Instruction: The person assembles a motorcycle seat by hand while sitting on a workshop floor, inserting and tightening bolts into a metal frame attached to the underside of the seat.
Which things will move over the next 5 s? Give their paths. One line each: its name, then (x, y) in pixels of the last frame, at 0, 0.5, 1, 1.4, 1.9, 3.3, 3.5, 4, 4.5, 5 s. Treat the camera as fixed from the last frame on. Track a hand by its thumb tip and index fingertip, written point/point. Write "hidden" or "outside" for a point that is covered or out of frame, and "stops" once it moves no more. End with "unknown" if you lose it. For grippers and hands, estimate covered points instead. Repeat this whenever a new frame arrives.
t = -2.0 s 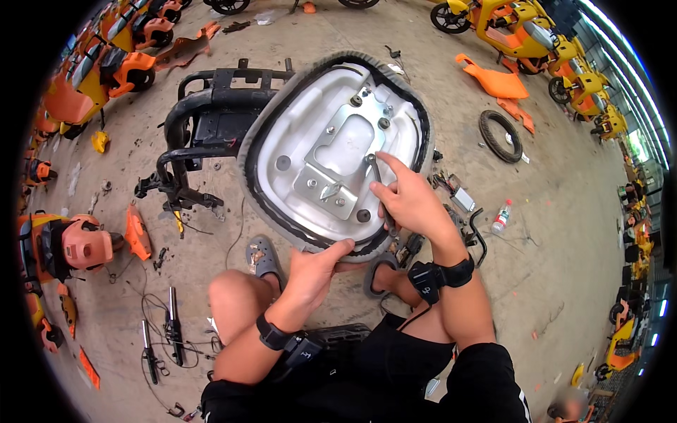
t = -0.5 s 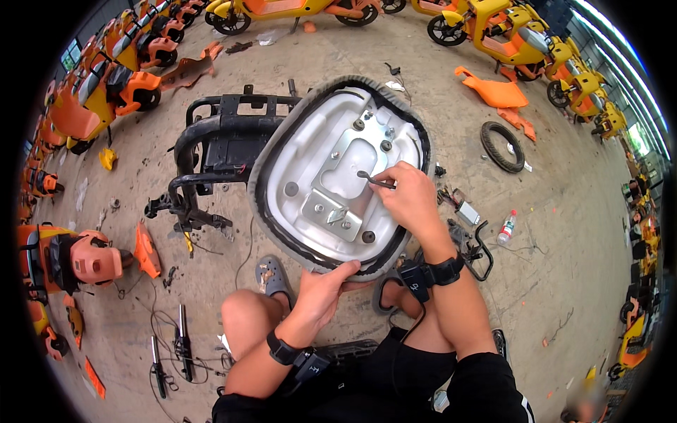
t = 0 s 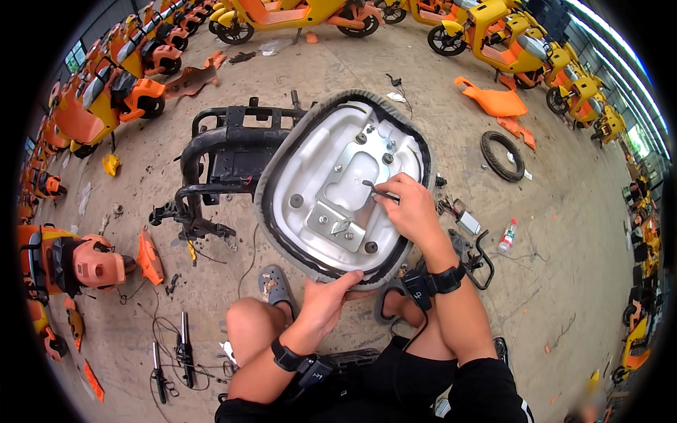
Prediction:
dark metal ring wrench: (391, 196) (381, 193) (396, 192) (392, 196) (389, 197) (365, 220) (402, 191) (390, 194) (390, 197) (383, 199)
right hand: (380, 198)/(379, 190) (378, 198)/(384, 193) (392, 193)/(389, 184) (396, 196)/(387, 191) (394, 199)/(388, 193) (366, 194)/(366, 176) (400, 181)/(396, 158) (393, 194)/(386, 189) (390, 199)/(387, 192) (383, 202)/(384, 189)

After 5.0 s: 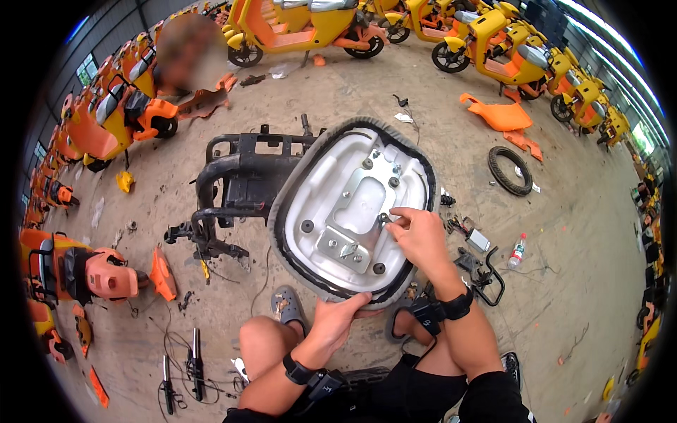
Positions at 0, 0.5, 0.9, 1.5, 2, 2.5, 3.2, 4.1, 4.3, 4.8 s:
dark metal ring wrench: (391, 222) (381, 254) (378, 260) (380, 256) (377, 255) (379, 263) (383, 251) (374, 260) (382, 271) (389, 261)
right hand: (392, 225)/(392, 213) (389, 253)/(375, 247) (383, 265)/(376, 253) (386, 263)/(374, 247) (380, 259)/(372, 251) (375, 269)/(372, 253) (382, 259)/(374, 246) (370, 262)/(373, 253) (371, 277)/(373, 253) (395, 271)/(388, 265)

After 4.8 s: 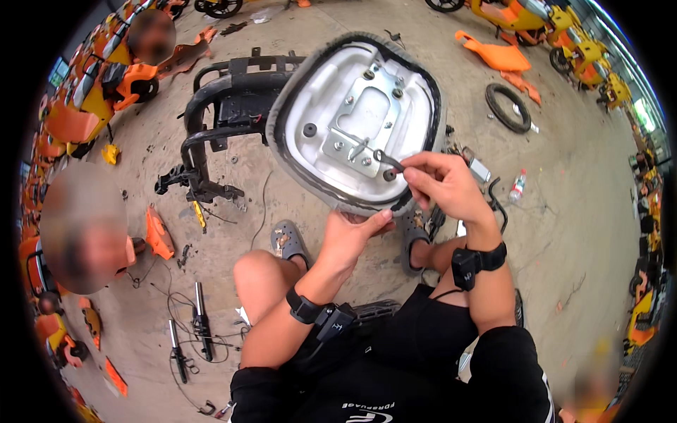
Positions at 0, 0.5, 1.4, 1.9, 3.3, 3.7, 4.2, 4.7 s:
dark metal ring wrench: (400, 166) (392, 165) (390, 167) (384, 180) (382, 181) (390, 180) (382, 164) (380, 168)
right hand: (407, 175)/(398, 171) (393, 170)/(386, 158) (393, 172)/(385, 159) (383, 185)/(379, 168) (382, 182)/(378, 162) (383, 184)/(382, 167) (393, 166)/(383, 155) (382, 167)/(374, 157)

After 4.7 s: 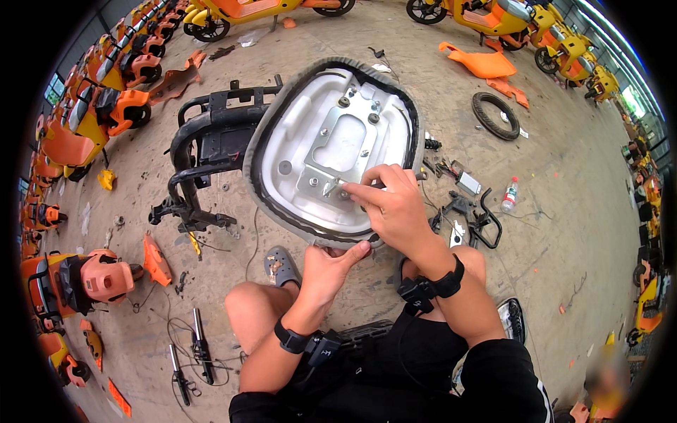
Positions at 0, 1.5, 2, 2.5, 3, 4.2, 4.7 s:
dark metal ring wrench: (358, 199) (359, 231) (355, 233) (351, 234) (339, 234) (305, 204) (376, 233)
left hand: (367, 243)/(360, 231) (358, 248)/(357, 226) (371, 253)/(365, 235) (357, 239)/(361, 241) (350, 267)/(353, 266) (276, 214)/(278, 199) (323, 244)/(349, 227)
right hand: (360, 197)/(351, 188) (365, 208)/(359, 181) (398, 187)/(397, 159) (382, 197)/(378, 194) (387, 193)/(382, 188) (382, 189)/(378, 182) (382, 190)/(376, 182)

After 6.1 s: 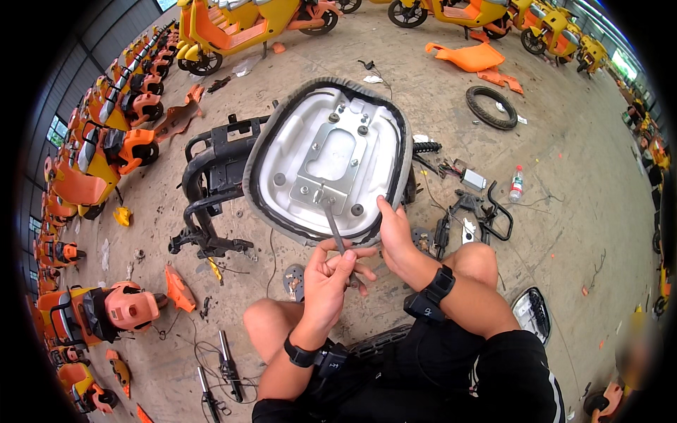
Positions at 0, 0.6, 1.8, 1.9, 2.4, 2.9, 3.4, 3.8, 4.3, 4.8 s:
dark metal ring wrench: (338, 239) (359, 231) (309, 225) (301, 220) (294, 212) (353, 234) (360, 223) (356, 220) (356, 227) (340, 235)
left hand: (347, 251)/(350, 243) (365, 230)/(374, 230) (286, 243)/(284, 243) (275, 234)/(274, 234) (261, 214)/(262, 219) (368, 266)/(380, 262) (380, 228)/(387, 242) (374, 227)/(385, 241) (372, 233)/(385, 245) (350, 252)/(356, 268)

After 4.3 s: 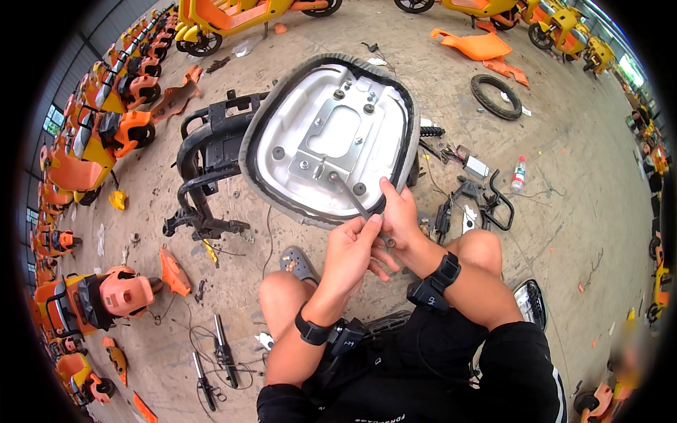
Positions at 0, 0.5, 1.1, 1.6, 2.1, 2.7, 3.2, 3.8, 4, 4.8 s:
dark metal ring wrench: (361, 208) (344, 216) (293, 200) (292, 195) (292, 195) (317, 179) (365, 220) (355, 200) (351, 203) (345, 201)
left hand: (377, 215)/(390, 228) (353, 234)/(360, 251) (255, 207)/(261, 208) (250, 200)/(259, 206) (253, 198)/(266, 204) (304, 217)/(310, 206) (377, 231)/(383, 238) (373, 211)/(374, 221) (371, 212)/(370, 219) (359, 215)/(362, 229)

